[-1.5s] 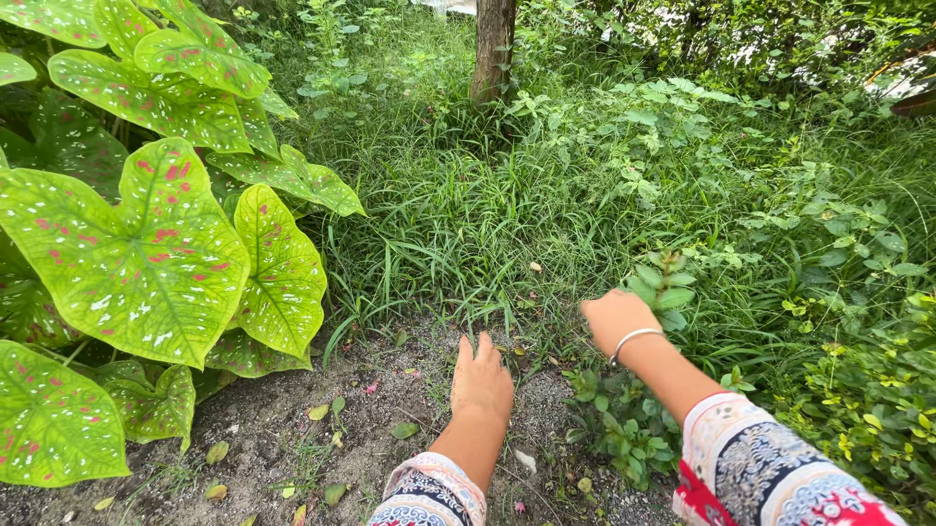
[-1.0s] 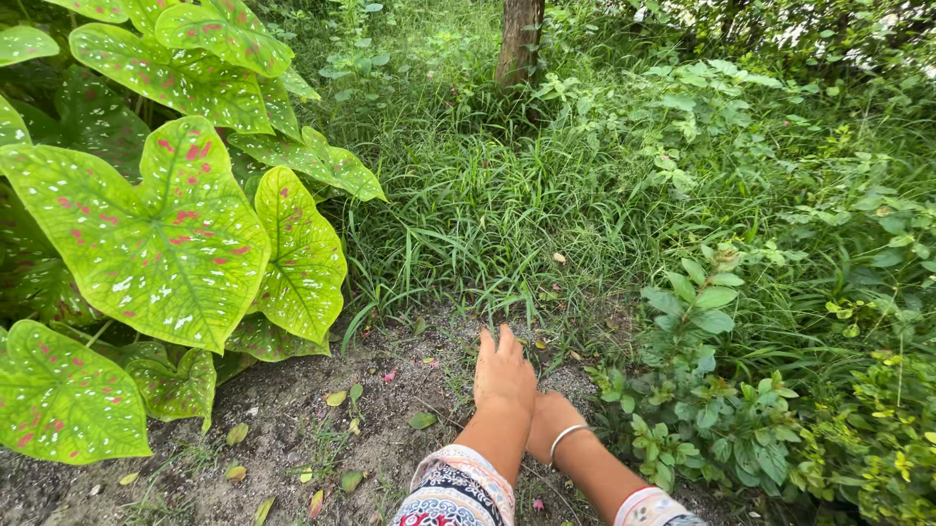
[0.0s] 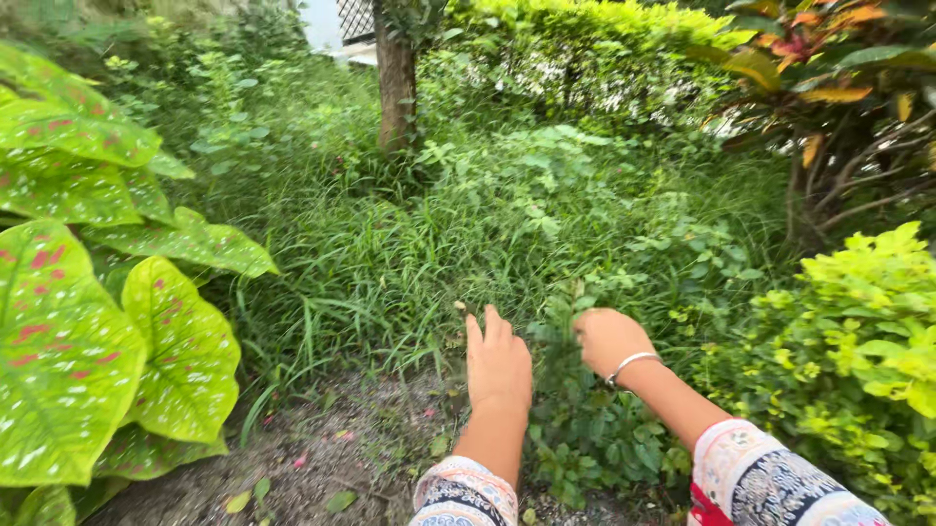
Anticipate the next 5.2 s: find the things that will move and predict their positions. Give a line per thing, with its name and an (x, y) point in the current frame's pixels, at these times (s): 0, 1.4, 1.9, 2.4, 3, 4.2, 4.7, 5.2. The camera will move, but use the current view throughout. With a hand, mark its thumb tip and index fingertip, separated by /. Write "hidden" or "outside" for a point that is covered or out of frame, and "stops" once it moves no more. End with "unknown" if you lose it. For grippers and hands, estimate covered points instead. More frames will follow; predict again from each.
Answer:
left hand: (515, 362)/(505, 342) (638, 312)/(625, 290) (614, 283)/(602, 264) (613, 244)/(615, 249) (570, 229)/(577, 238) (552, 269)/(547, 262) (599, 275)/(590, 276) (605, 244)/(600, 226)
right hand: (584, 339)/(581, 336) (680, 226)/(667, 235) (642, 208)/(640, 211) (652, 200)/(642, 200) (635, 337)/(634, 336) (655, 298)/(654, 308) (586, 227)/(582, 232) (681, 290)/(709, 277)

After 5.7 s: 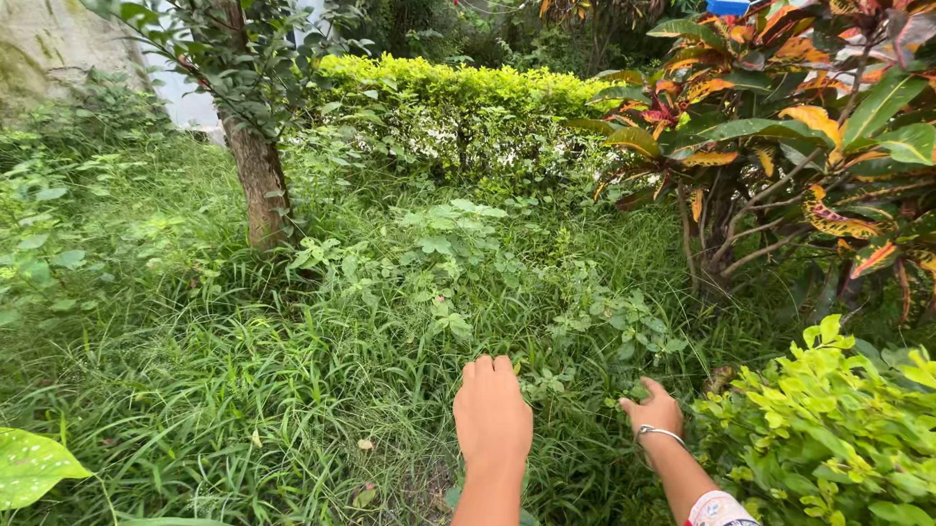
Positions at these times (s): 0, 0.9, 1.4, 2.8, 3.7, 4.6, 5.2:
bunch of thin green grass stems: hidden hidden hidden (438, 390) hidden hidden (527, 353)
left hand: (504, 397)/(503, 375) (553, 416)/(547, 405) (519, 442)/(515, 426) (439, 403)/(437, 402) (452, 439)/(447, 429) (476, 413)/(471, 402) (530, 367)/(544, 387)
right hand: (623, 401)/(643, 380) (600, 420)/(603, 419) (630, 451)/(643, 454) (469, 387)/(452, 383) (535, 441)/(539, 444) (561, 373)/(571, 370) (538, 287)/(521, 292)

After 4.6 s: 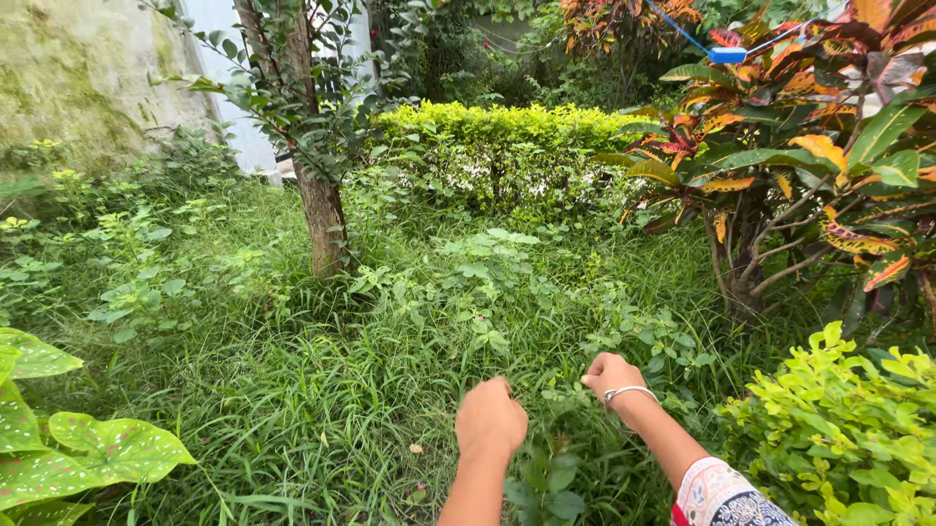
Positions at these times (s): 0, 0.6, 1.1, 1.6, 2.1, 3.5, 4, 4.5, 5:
bunch of thin green grass stems: hidden (551, 357) (458, 351) (496, 368) (487, 355) (471, 354) (509, 324) (490, 321) (555, 349)
left hand: (510, 405)/(505, 398) (554, 369)/(567, 385) (459, 360)/(484, 380) (493, 375)/(510, 395) (487, 360)/(509, 392) (468, 361)/(491, 384) (511, 333)/(528, 353) (488, 336)/(503, 350) (552, 355)/(557, 371)
right hand: (584, 379)/(594, 377) (559, 302)/(545, 306) (600, 451)/(586, 429) (612, 458)/(615, 455) (580, 452)/(586, 457) (594, 364)/(590, 378) (509, 313)/(508, 312) (696, 380)/(699, 370) (641, 447)/(636, 414)

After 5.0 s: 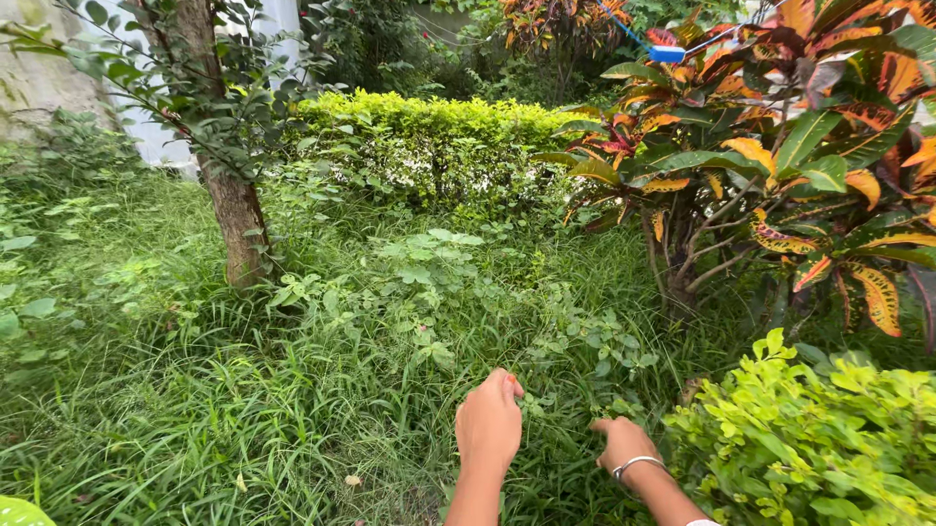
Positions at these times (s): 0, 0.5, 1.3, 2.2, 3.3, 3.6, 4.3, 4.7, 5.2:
bunch of thin green grass stems: (510, 371) (498, 384) (470, 363) (449, 336) (456, 358) (445, 302) (424, 368) (408, 367) (375, 350)
left hand: (508, 379)/(514, 395) (498, 393)/(504, 411) (479, 382)/(487, 388) (460, 359)/(480, 370) (469, 379)/(454, 386) (435, 327)/(432, 330) (408, 371)/(407, 377) (395, 356)/(413, 367) (379, 366)/(393, 379)
right hand: (601, 463)/(594, 426) (594, 441)/(594, 443) (540, 366)/(536, 373) (460, 351)/(461, 353) (530, 428)/(529, 429) (514, 424)/(523, 428) (443, 391)/(460, 407) (414, 417)/(425, 421) (537, 394)/(538, 410)

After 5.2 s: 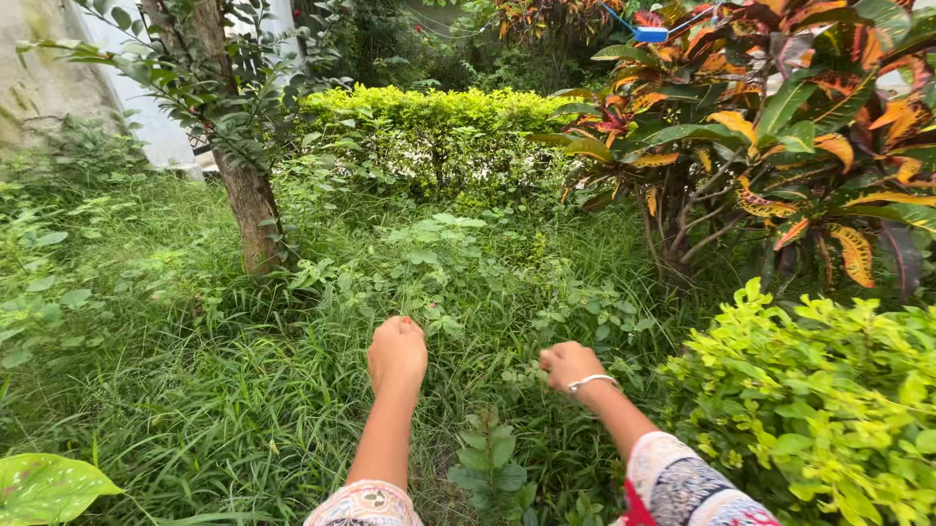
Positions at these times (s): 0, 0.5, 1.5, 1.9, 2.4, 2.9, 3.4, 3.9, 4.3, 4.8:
bunch of thin green grass stems: (401, 311) (424, 347) (451, 355) (464, 336) (400, 313) (343, 342) (357, 374) (365, 379) (354, 345) (343, 329)
left hand: (405, 324)/(417, 337) (422, 356)/(434, 363) (447, 367)/(457, 380) (466, 340)/(464, 354) (401, 324)/(416, 322) (342, 352)/(356, 364) (355, 387)/(364, 398) (363, 389)/(371, 404) (350, 354)/(363, 368) (345, 335)/(358, 344)
right hand: (545, 354)/(546, 369) (572, 405)/(571, 380) (570, 363)/(572, 373) (474, 344)/(470, 342) (459, 354)/(461, 357) (526, 361)/(523, 362) (438, 427)/(425, 403) (454, 390)/(453, 397) (433, 345)/(432, 350) (352, 333)/(351, 344)

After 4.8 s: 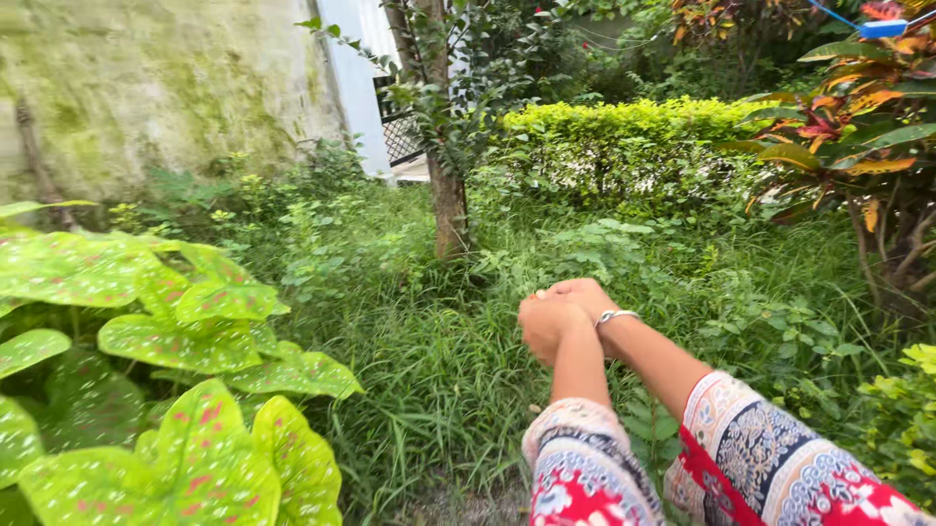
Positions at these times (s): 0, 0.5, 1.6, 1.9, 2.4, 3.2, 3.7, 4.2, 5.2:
bunch of thin green grass stems: (538, 291) (514, 267) (567, 297) (570, 308) (590, 308) (630, 282) (674, 278) (607, 285) (611, 309)
left hand: (542, 294)/(549, 304) (520, 270)/(538, 284) (565, 312)/(567, 305) (572, 323)/(573, 321) (589, 316)/(595, 330) (623, 284)/(629, 294) (674, 285)/(674, 309) (608, 295)/(604, 312) (608, 319)/(617, 332)
right hand: (542, 296)/(542, 305) (556, 328)/(549, 331) (614, 425)/(601, 407) (644, 396)/(627, 393) (673, 366)/(673, 368) (641, 276)/(636, 291) (692, 272)/(689, 270) (727, 351)/(720, 346) (721, 359)/(720, 363)

